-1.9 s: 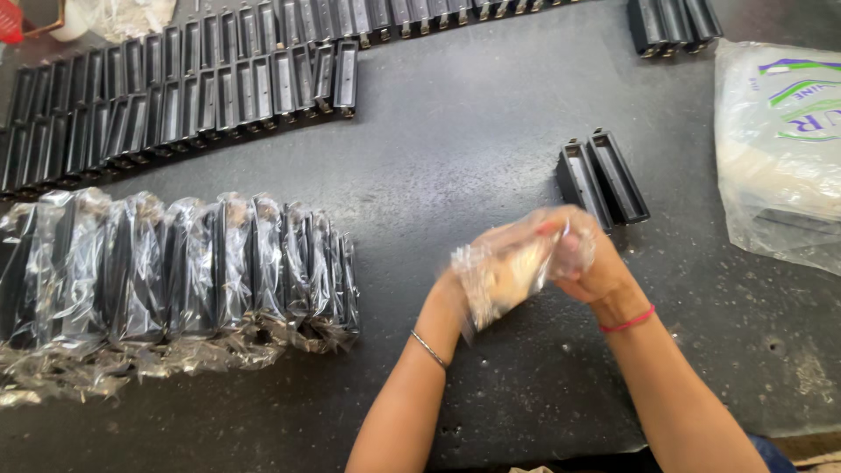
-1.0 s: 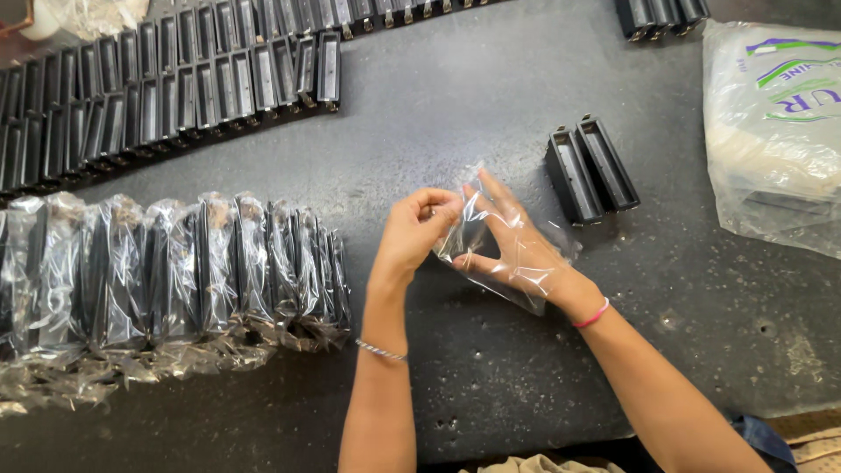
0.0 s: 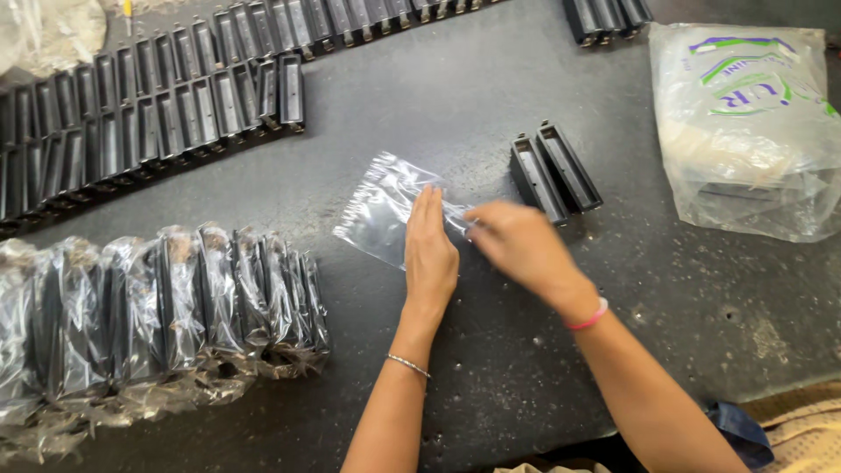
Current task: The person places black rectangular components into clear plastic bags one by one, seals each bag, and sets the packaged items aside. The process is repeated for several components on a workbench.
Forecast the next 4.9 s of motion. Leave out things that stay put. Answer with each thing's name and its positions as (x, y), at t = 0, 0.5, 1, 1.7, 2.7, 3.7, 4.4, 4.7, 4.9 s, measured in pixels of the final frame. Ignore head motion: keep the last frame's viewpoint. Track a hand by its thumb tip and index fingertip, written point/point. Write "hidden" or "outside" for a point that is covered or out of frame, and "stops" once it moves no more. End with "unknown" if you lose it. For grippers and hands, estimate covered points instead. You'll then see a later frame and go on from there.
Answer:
clear plastic bag: (398, 210) (383, 204) (392, 234) (400, 219) (407, 205) (462, 271) (455, 272) (453, 256) (460, 246)
black rectangular component: (537, 180) (516, 191) (480, 238) (421, 216) (421, 200) (455, 268) (448, 267) (445, 253) (454, 240)
left hand: (434, 226)/(435, 189) (424, 207)/(419, 181) (430, 200)/(427, 183) (466, 216)/(456, 192) (471, 215)/(458, 181) (449, 226)/(443, 227) (429, 211)/(426, 219) (408, 197)/(416, 206) (414, 196)/(418, 204)
right hand: (473, 234)/(470, 214) (532, 190)/(543, 192) (494, 228)/(495, 239) (462, 242)/(452, 237) (463, 236)/(460, 232) (530, 184)/(509, 183) (498, 210)/(498, 213) (481, 218)/(476, 205) (473, 223)/(460, 206)

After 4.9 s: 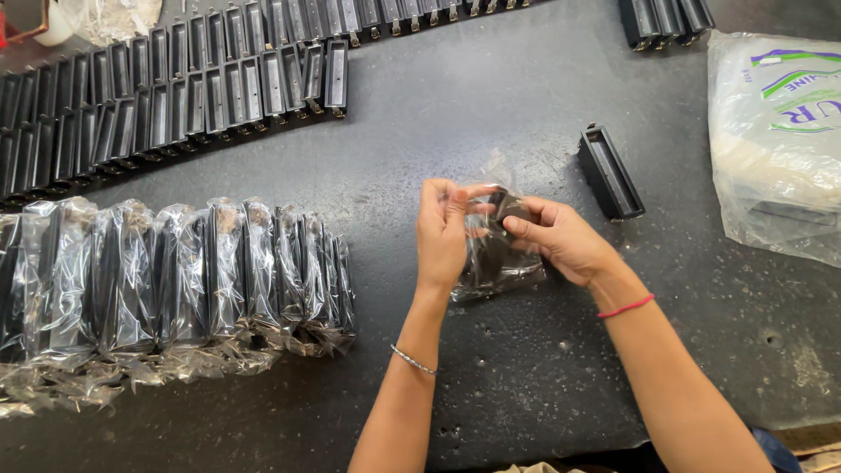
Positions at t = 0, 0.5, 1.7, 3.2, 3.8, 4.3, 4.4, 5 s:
clear plastic bag: (497, 243) (510, 203) (492, 256) (519, 220) (519, 224) (521, 220) (522, 221) (514, 233)
black rectangular component: (491, 236) (509, 210) (489, 256) (503, 231) (506, 229) (509, 223) (513, 224) (501, 238)
left hand: (457, 188)/(459, 196) (509, 245)/(477, 201) (496, 220)/(461, 185) (510, 218)/(524, 202) (517, 224)/(511, 197) (519, 221)/(510, 198) (523, 224)/(512, 195) (515, 231)/(521, 210)
right hand: (512, 221)/(498, 203) (532, 200)/(520, 191) (511, 233)/(489, 219) (564, 179)/(528, 191) (536, 218)/(521, 196) (536, 207)/(521, 187) (539, 208)/(522, 184) (533, 201)/(534, 182)

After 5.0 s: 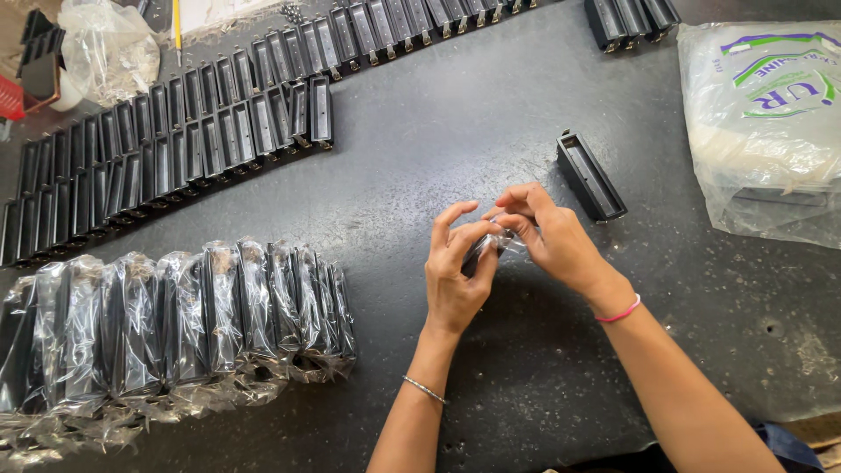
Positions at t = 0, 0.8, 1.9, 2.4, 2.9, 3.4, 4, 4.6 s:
clear plastic bag: (491, 247) (479, 243) (478, 241) (488, 249) (465, 236) (464, 236) (333, 308) (368, 305)
black rectangular component: (480, 254) (473, 249) (476, 249) (487, 253) (466, 240) hidden hidden (366, 306)
left hand: (491, 245)/(493, 225) (480, 240)/(472, 221) (475, 243)/(468, 224) (488, 248)/(483, 227) (470, 246)/(450, 221) (459, 245)/(443, 224) (361, 283)/(347, 255) (524, 198)/(502, 172)
right hand: (508, 215)/(507, 197) (503, 237)/(488, 219) (505, 223)/(489, 215) (500, 235)/(492, 219) (477, 236)/(471, 220) (481, 230)/(470, 223) (473, 247)/(466, 228) (585, 187)/(613, 143)

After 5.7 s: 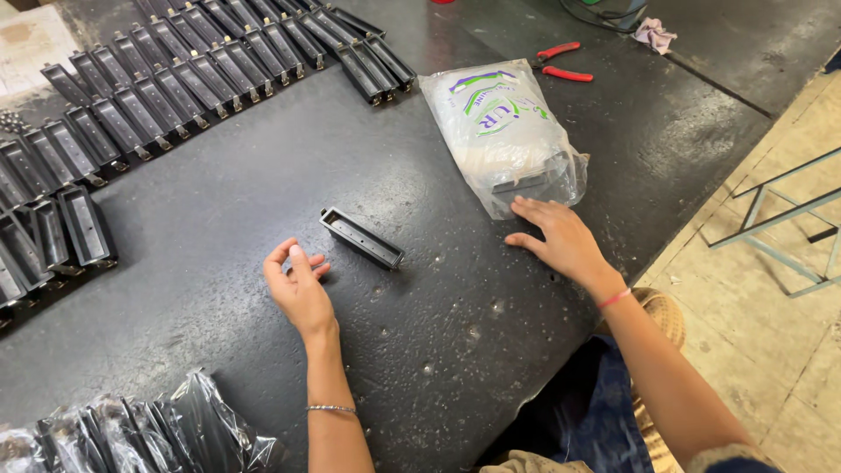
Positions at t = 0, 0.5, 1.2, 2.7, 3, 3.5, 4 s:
clear plastic bag: hidden hidden (520, 244) (359, 330) (348, 320) (368, 327) (409, 216)
left hand: (292, 248)/(293, 242) (298, 247)/(301, 240) (337, 237)/(327, 225) (286, 264)/(296, 260) (266, 265)/(277, 285) (351, 277)/(364, 276) (439, 293)/(447, 309)
right hand: (509, 237)/(515, 205) (514, 202)/(512, 196) (509, 210)/(492, 206) (349, 252)/(352, 269) (353, 248)/(352, 272) (392, 299)/(381, 303) (357, 245)/(365, 169)

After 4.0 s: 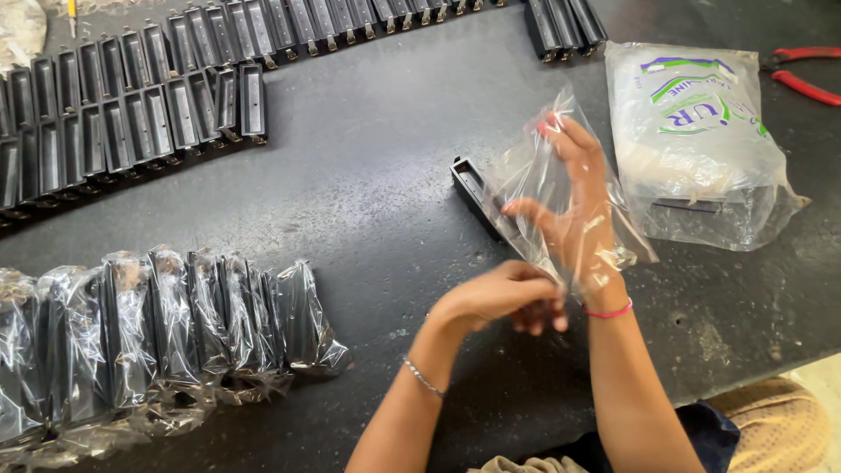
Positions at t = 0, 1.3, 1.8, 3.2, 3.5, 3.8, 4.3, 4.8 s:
black rectangular component: (484, 200) (484, 200) (489, 194) (417, 209) (416, 211) (430, 242) (463, 245) (474, 224)
clear plastic bag: (565, 197) (383, 209) (368, 201) (394, 217) (429, 228) (429, 226) (452, 245) (463, 219)
left hand: (557, 288)/(557, 307) (446, 234)/(439, 188) (397, 224)/(398, 183) (468, 230)/(456, 176) (398, 229)/(419, 209) (419, 230)/(412, 231) (455, 234)/(447, 239) (425, 198)/(400, 177)
right hand: (502, 208)/(544, 131) (430, 265)/(425, 205) (494, 206)/(493, 181) (461, 236)/(450, 220) (474, 226)/(463, 217) (498, 199)/(487, 194) (497, 207)/(492, 207) (488, 201)/(472, 192)

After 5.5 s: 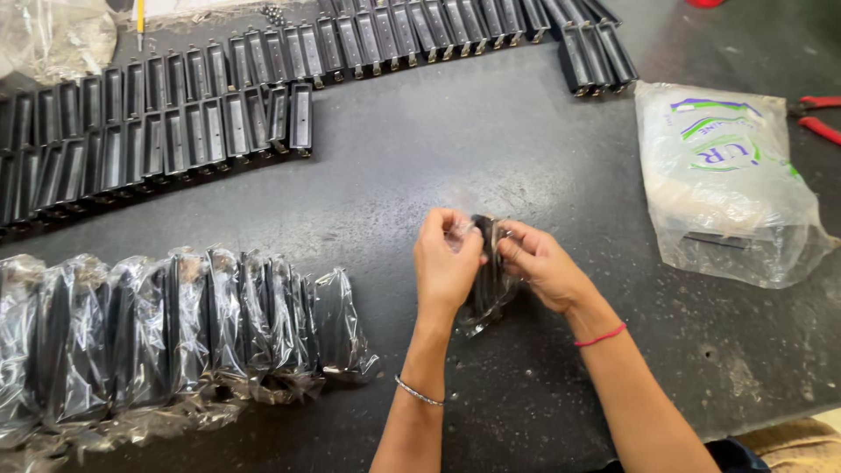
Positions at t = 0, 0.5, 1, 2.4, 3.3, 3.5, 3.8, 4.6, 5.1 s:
black rectangular component: (485, 267) (492, 272) (488, 270) (515, 248) (502, 250) stops
clear plastic bag: (482, 269) (492, 263) (489, 265) (522, 241) (506, 246) stops
left hand: (474, 231)/(463, 224) (491, 234)/(484, 224) (495, 234)/(483, 218) (513, 246)/(526, 218) (499, 249)/(503, 227) (503, 249)/(506, 229) (510, 249)/(508, 231) (507, 247)/(509, 225) (515, 246)/(512, 231)
right hand: (503, 242)/(486, 230) (510, 241)/(490, 229) (527, 220)/(517, 213) (531, 221)/(516, 219) (525, 263)/(505, 228) (513, 261)/(503, 230) (523, 243)/(506, 231) (525, 228)/(504, 230) (522, 238)/(507, 233)

